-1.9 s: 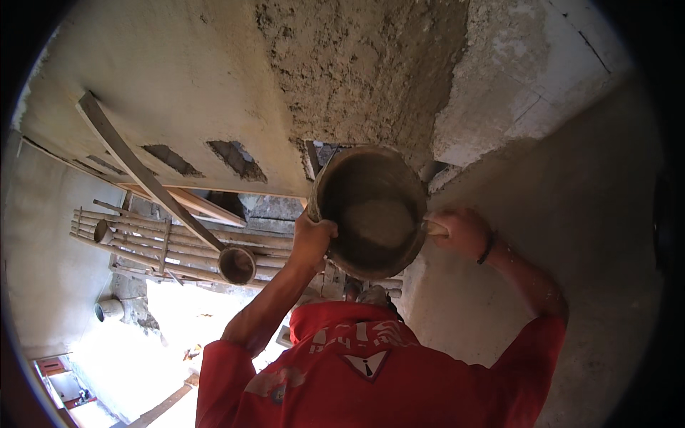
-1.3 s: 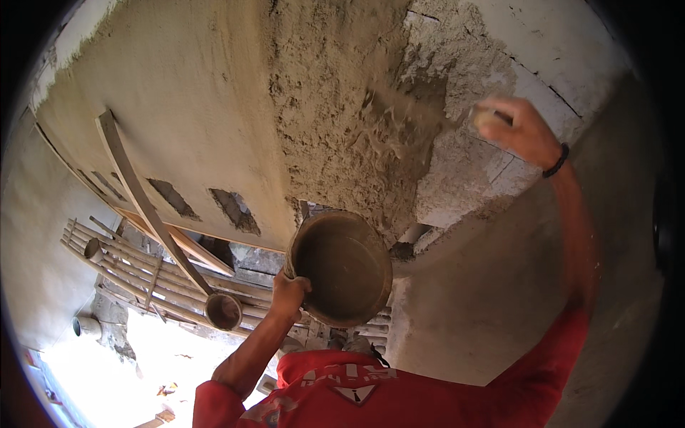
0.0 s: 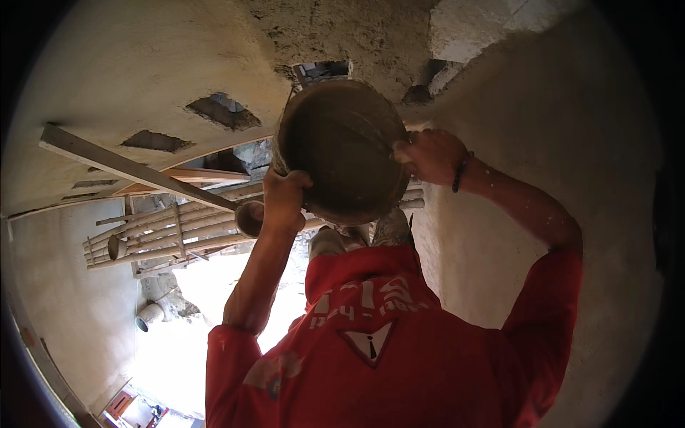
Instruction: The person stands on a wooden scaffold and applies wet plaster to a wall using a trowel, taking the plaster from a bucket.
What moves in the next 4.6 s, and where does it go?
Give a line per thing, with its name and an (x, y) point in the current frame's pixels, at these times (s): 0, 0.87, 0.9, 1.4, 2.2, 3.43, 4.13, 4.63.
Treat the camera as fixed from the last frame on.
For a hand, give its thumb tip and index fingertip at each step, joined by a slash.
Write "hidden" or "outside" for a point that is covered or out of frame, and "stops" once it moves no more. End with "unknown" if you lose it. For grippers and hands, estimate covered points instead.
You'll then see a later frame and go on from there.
plaster bucket: (341, 152) (382, 115) (382, 116) (372, 130) (399, 120) (370, 140) (372, 131) (354, 149)
trowel with wooden handle: (380, 139) (432, 92) (442, 81) hidden (419, 131) (410, 91) (413, 124) outside
left hand: (307, 177)/(305, 155) (334, 151)/(330, 127) (334, 151)/(330, 127) (334, 165)/(326, 140) (361, 144)/(354, 120) (341, 170)/(328, 139) (343, 160)/(333, 136) (330, 180)/(319, 158)
right hand: (411, 162)/(400, 148) (508, 108)/(501, 73) (522, 100)/(514, 63) unknown

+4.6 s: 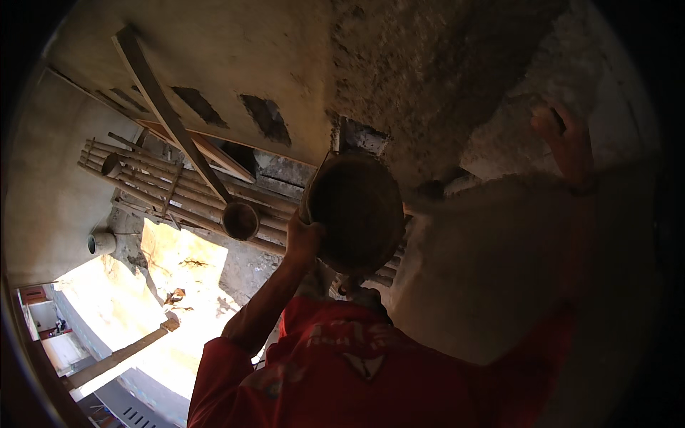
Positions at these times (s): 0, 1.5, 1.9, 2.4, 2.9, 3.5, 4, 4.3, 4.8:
plaster bucket: (353, 213) (406, 213) (418, 216) (424, 222) (398, 209) (391, 219) (415, 212) (416, 205) (412, 205)
trowel with wooden handle: (503, 98) (540, 141) (467, 224) (426, 239) (442, 225) (480, 179) (426, 225) (465, 205) (577, 108)
left hand: (321, 227)/(322, 205) (374, 216)/(378, 190) (388, 217)/(394, 189) (391, 222)/(401, 198) (369, 215)/(372, 193) (361, 225)/(364, 203) (383, 213)/(387, 194) (380, 208)/(382, 188) (375, 210)/(378, 185)
right hand: (535, 119)/(539, 97) (565, 181)/(566, 160) (493, 245)/(493, 231) (447, 262)/(447, 245) (488, 251)/(488, 225) (517, 222)/(520, 196) (450, 250)/(450, 234) (510, 244)/(513, 217) (605, 155)/(607, 134)

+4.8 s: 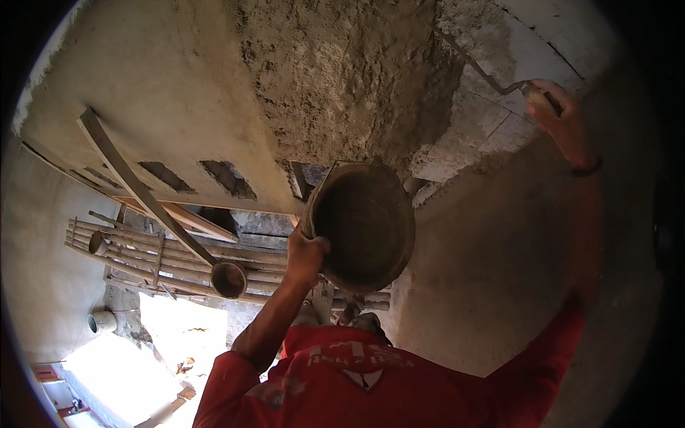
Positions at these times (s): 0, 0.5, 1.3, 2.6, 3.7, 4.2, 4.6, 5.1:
plaster bucket: (360, 228) (363, 231) (363, 220) (365, 215) (362, 213) (361, 212) (346, 212) (326, 223)
trowel with wooden handle: (487, 77) (397, 219) (410, 199) (384, 225) (435, 132) (377, 219) (376, 182) outside
left hand: (326, 242)/(325, 219) (332, 241)/(332, 215) (328, 236)/(326, 212) (328, 228)/(327, 201) (326, 226)/(326, 199) (327, 221)/(327, 193) (306, 227)/(305, 199) (285, 243)/(282, 215)
right hand: (530, 108)/(527, 87) (428, 234)/(421, 222) (477, 219)/(468, 187) (420, 240)/(411, 218) (497, 154)/(483, 123) (409, 237)/(398, 219) (445, 192)/(433, 160) outside

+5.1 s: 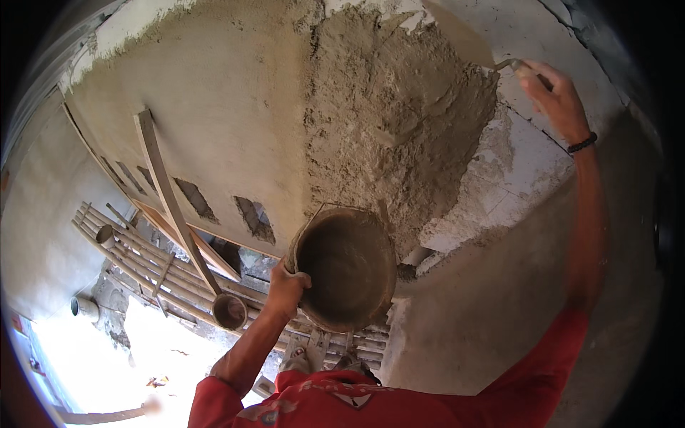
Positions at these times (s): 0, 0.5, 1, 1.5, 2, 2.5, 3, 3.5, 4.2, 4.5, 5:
plaster bucket: (344, 270) (341, 268) (336, 265) (318, 249) (317, 266) (326, 260) (318, 260) (286, 272) (308, 279) (318, 279) (292, 277)
trowel with wooden handle: (477, 50) (382, 247) (349, 282) (353, 209) (442, 4) (362, 247) (338, 268) (328, 247) (341, 258) (325, 298) (318, 278)
left hand: (308, 280)/(308, 257) (307, 275)/(310, 251) (300, 271)/(301, 244) (276, 265)/(276, 240) (279, 280)/(278, 254) (292, 268)/(292, 239) (281, 271)/(282, 245) (254, 290)/(250, 262) (276, 288)/(275, 265) (285, 286)/(285, 263) (266, 290)/(262, 269)
right hand: (520, 85)/(515, 70) (423, 255)/(416, 243) (384, 288)/(374, 270) (425, 215)/(419, 185) (492, 34)/(490, 24) (408, 250)/(394, 244) (380, 274)/(372, 257) (395, 241)/(381, 212) (377, 268)/(368, 252) (351, 301)/(345, 294) (368, 283)/(360, 261)

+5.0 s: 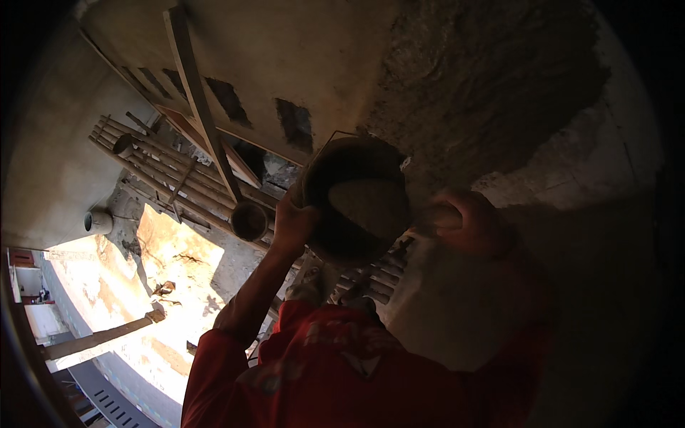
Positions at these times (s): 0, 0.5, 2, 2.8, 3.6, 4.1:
plaster bucket: (352, 200) (340, 207) (321, 204) (363, 200) (345, 192) (328, 206)
trowel with wooden handle: (387, 210) (507, 97) (384, 186) (385, 218) (368, 199) (440, 116)
left hand: (319, 210)/(317, 183) (309, 219)/(310, 191) (295, 212)/(291, 188) (338, 210)/(335, 176) (317, 205)/(312, 185) (303, 217)/(299, 199)
right hand: (442, 232)/(439, 204) (519, 129)/(525, 108) (432, 175)/(429, 156) (408, 224)/(403, 211) (407, 214)/(403, 193) (455, 128)/(461, 115)

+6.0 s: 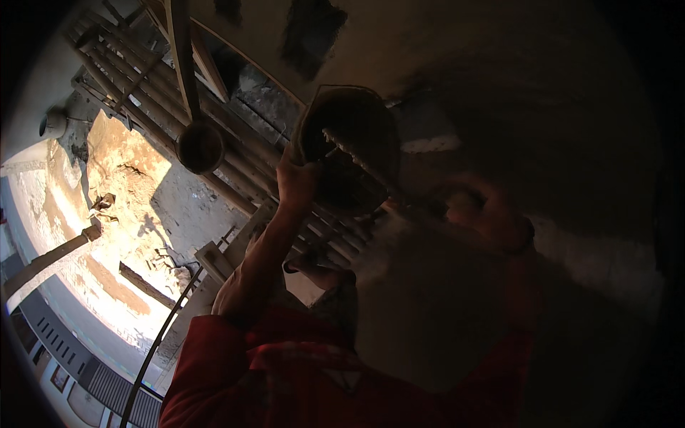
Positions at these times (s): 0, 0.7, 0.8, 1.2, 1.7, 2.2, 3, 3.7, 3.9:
plaster bucket: (348, 151) (386, 193) (396, 199) (398, 192) (392, 165) (409, 161) (427, 218) (400, 196) (388, 202)
trowel with wooden handle: (387, 184) (416, 202) (412, 211) (394, 200) (425, 204) (566, 177) (411, 241) (444, 234) (459, 219)
left hand: (317, 164)/(311, 140) (365, 203)/(356, 164) (372, 208)/(367, 168) (367, 199)/(362, 168) (370, 173)/(366, 151) (379, 170)/(372, 149) (399, 230)/(393, 185) (366, 207)/(362, 177) (356, 215)/(352, 185)
right hand: (452, 210)/(451, 177) (434, 219)/(436, 205) (419, 227)/(418, 211) (422, 238)/(424, 216) (472, 244)/(474, 213) (554, 213)/(563, 191) (418, 257)/(416, 233) (487, 277)/(494, 242) (520, 248)/(521, 217)

